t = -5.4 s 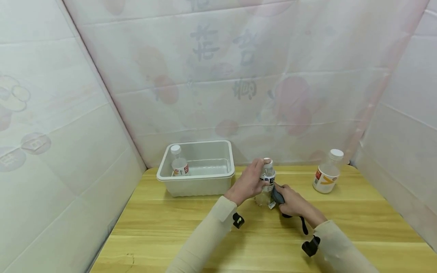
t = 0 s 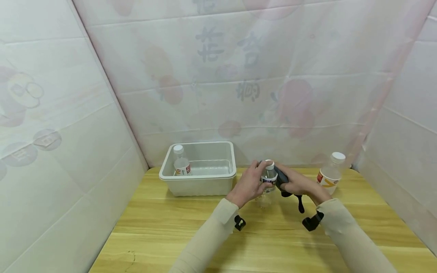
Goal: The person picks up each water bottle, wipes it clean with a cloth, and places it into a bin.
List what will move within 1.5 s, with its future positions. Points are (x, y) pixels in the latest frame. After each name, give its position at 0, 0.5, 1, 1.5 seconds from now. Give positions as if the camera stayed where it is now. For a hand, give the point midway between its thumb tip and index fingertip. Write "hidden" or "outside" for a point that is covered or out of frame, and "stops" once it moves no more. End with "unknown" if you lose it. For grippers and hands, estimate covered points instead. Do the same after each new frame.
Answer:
dark gray cloth: (281, 178) (281, 186) (280, 192) (280, 198)
right hand: (282, 175) (281, 183) (282, 189) (283, 195)

